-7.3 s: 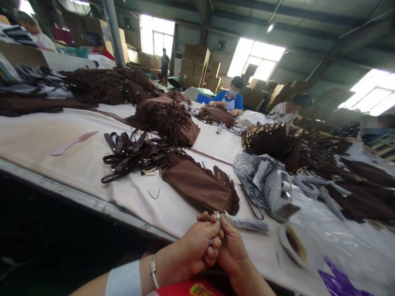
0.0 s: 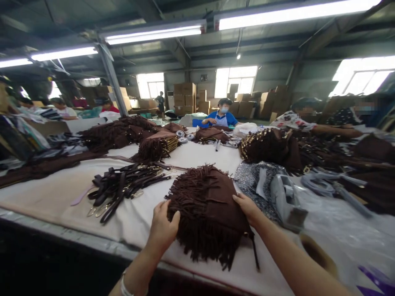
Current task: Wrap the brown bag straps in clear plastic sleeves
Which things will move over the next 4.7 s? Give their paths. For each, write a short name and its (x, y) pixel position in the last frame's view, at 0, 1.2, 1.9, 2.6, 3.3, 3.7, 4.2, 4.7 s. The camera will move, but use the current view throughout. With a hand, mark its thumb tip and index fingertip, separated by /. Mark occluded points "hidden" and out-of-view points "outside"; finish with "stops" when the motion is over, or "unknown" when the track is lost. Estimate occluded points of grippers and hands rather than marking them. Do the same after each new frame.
stack of brown fringed bags: (207, 212) (197, 206) (198, 207) (208, 175) (207, 198) stops
right hand: (231, 197)/(229, 195) (217, 189)/(208, 192) (214, 191)/(206, 195) (199, 160)/(198, 154) (195, 258)/(186, 248) (216, 206)/(213, 203) (211, 213)/(210, 200) (207, 216)/(206, 212)

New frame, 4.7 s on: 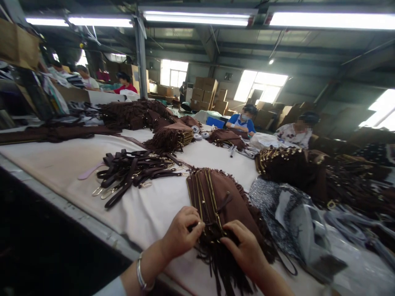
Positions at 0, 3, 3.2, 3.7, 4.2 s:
brown wrist strap with gold clasp: hidden (179, 201) (230, 251) (256, 270) outside
left hand: (203, 223)/(205, 229) (177, 216)/(175, 219) (225, 289)/(221, 286) (246, 278)/(241, 264) (259, 291)/(254, 293)
right hand: (225, 234)/(224, 230) (222, 255)/(212, 253) (228, 226)/(219, 226) (263, 246)/(269, 235) outside/(250, 262)

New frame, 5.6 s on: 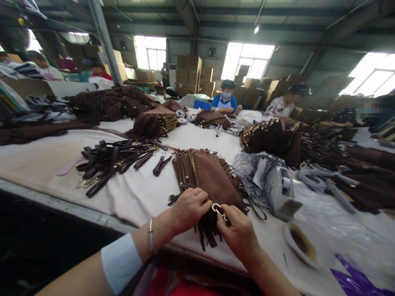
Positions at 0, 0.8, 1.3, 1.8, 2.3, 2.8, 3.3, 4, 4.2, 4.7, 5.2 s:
brown wrist strap with gold clasp: (227, 219) (221, 213) (240, 203) (255, 204) stops
brown wrist strap with gold clasp: (158, 165) (158, 165) (158, 165) (158, 165) (156, 166) (147, 165) (214, 213) (221, 221) (223, 225) (223, 221) (222, 208)
left hand: (210, 209)/(212, 206) (208, 203)/(210, 208) (196, 194)/(199, 188) (184, 192)/(188, 190) (156, 172)/(156, 170) (146, 162)/(147, 167) (221, 258)/(215, 255) (211, 205)/(208, 213) (214, 210)/(211, 218) (203, 205)/(203, 212) (205, 200)/(204, 202)
right hand: (222, 214)/(218, 212) (215, 207)/(212, 201) (228, 201)/(226, 192) (221, 204)/(214, 201) (209, 200)/(205, 202) (209, 211)/(205, 206) (212, 188)/(208, 192) (218, 220)/(214, 216) (219, 217)/(213, 221) (217, 218)/(215, 212) (217, 203)/(216, 204)

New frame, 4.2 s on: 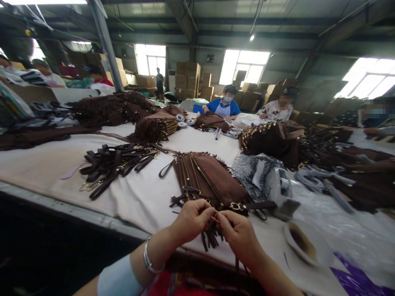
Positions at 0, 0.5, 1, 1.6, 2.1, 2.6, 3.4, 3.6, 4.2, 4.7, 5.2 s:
brown wrist strap with gold clasp: (223, 224) (223, 221) (222, 208) (216, 203) (226, 198) (234, 198) stops
brown wrist strap with gold clasp: (166, 169) (166, 169) (166, 169) (166, 169) (166, 169) (163, 170) (219, 215) (220, 210) (215, 217) (217, 216) (216, 211)
left hand: (215, 209)/(212, 217) (204, 205)/(204, 212) (206, 200)/(205, 203) (206, 199)/(205, 203) (200, 192)/(203, 194) (162, 178)/(162, 175) (208, 247)/(204, 238) (201, 195)/(201, 201) (205, 205)/(201, 212) (202, 208)/(200, 211) (202, 204)/(200, 209)
right hand: (219, 215)/(214, 220) (218, 217)/(216, 211) (218, 203)/(217, 205) (213, 198)/(211, 202) (224, 199)/(223, 192) (203, 208)/(200, 211) (214, 185)/(215, 187) (213, 200)/(212, 206) (211, 216)/(206, 210) (213, 212)/(209, 207) (208, 205)/(205, 202)

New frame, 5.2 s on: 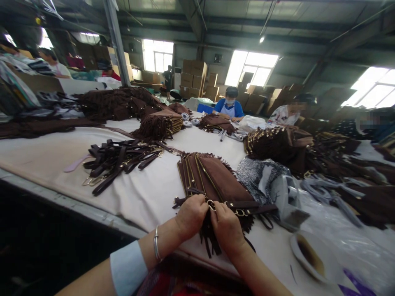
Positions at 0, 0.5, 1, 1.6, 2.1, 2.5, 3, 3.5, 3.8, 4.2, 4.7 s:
brown wrist strap with gold clasp: (222, 217) (228, 221) (232, 213) (240, 222) (247, 232) (254, 240) stops
brown wrist strap with gold clasp: (149, 160) (149, 160) (149, 160) (146, 159) (169, 184) (228, 238) (222, 228) (212, 235) (224, 231) (213, 222) (209, 226)
left hand: (208, 209)/(206, 214) (205, 209)/(204, 211) (193, 211)/(198, 211) (150, 169)/(150, 163) (169, 182)/(167, 189) (216, 246)/(215, 243) (213, 211)/(210, 219) (206, 219)/(205, 226) (198, 217)/(201, 217) (200, 214)/(201, 218) (198, 212)/(200, 217)
right hand: (214, 210)/(211, 206) (222, 217)/(219, 208) (226, 209)/(224, 201) unknown

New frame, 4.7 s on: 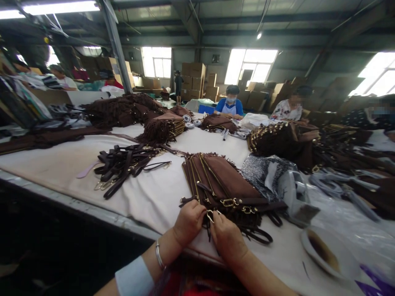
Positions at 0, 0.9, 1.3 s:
brown wrist strap with gold clasp: (216, 224) (224, 219) hidden
left hand: (205, 211)/(207, 215) (195, 207)/(197, 202) (196, 206)/(200, 200)
right hand: (213, 222)/(210, 214) (223, 223)/(217, 212) (219, 212)/(207, 205)

